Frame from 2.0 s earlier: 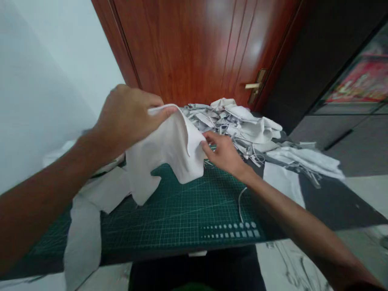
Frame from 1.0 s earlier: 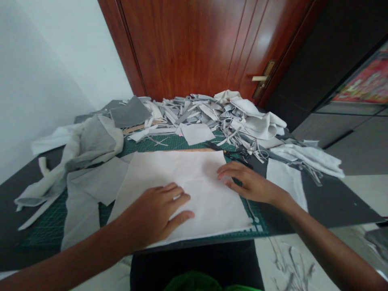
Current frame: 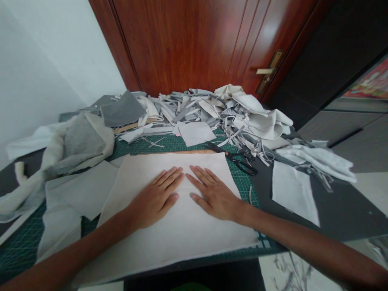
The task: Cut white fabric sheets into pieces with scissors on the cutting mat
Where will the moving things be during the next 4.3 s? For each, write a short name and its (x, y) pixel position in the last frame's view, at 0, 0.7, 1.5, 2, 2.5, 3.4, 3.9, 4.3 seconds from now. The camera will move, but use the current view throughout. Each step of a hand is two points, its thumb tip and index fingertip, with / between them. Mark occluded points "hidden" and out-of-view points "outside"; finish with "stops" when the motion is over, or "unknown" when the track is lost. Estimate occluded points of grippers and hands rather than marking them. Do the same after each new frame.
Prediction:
small pink tailor's chalk: hidden hidden hidden (180, 132) (210, 167) (220, 164) (225, 161) (225, 165)
left hand: (177, 196)/(186, 176) (163, 197)/(175, 180) (169, 142)/(170, 141) (183, 137)/(181, 138) (212, 170)/(210, 169) (189, 169)/(195, 162) (186, 168)/(190, 157) (192, 179)/(202, 177)
right hand: (191, 198)/(185, 176) (230, 187)/(219, 171) (222, 156)/(223, 145) (227, 152)/(225, 144) (211, 173)/(211, 169) (217, 165)/(217, 166) (223, 162)/(220, 163) (223, 166)/(219, 167)

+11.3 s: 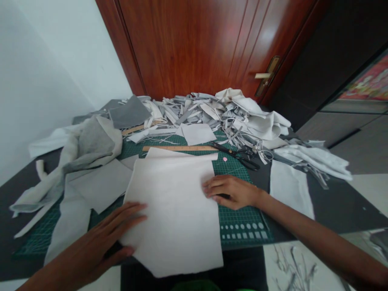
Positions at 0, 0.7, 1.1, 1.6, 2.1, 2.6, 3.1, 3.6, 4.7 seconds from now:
large white fabric sheet: (174, 206) (175, 208) (175, 205) (172, 200) (179, 213) (186, 208) (187, 206) stops
black scissors: (235, 154) (235, 154) (235, 154) (235, 154) (235, 154) (235, 154) (235, 154) (228, 148) (231, 151)
left hand: (128, 245)/(144, 217) (121, 251)/(135, 239) (147, 218)/(151, 210) (153, 268)/(165, 229) (160, 272)/(175, 247) (176, 210)/(181, 189) (190, 169)/(196, 167) (187, 166)/(193, 158) (186, 168)/(191, 161)
right hand: (215, 201)/(207, 202) (223, 245)/(205, 238) (209, 249)/(200, 243) (199, 280)/(187, 244) (219, 279)/(212, 269) (226, 170)/(222, 168) (225, 160)/(222, 157) (237, 156)/(239, 155) (246, 161)/(246, 157)

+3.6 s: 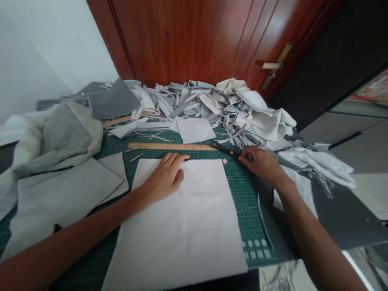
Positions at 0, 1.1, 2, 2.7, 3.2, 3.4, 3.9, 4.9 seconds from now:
black scissors: (232, 152) (233, 153) (234, 154) (233, 146) (219, 161) (217, 163) (217, 164) (214, 161)
left hand: (181, 170)/(189, 159) (180, 172)/(186, 163) (195, 176)/(185, 178) (204, 166)/(202, 170) (201, 163)/(202, 160) (198, 165)/(203, 163) (197, 167)/(204, 163) (200, 163)/(202, 163)
right hand: (239, 158)/(241, 157) (247, 163)/(247, 159) (247, 164)/(250, 156) (237, 160)/(241, 157) (231, 168)/(232, 161) (231, 169)/(232, 161) (229, 169)/(232, 162) (225, 167)/(229, 162)

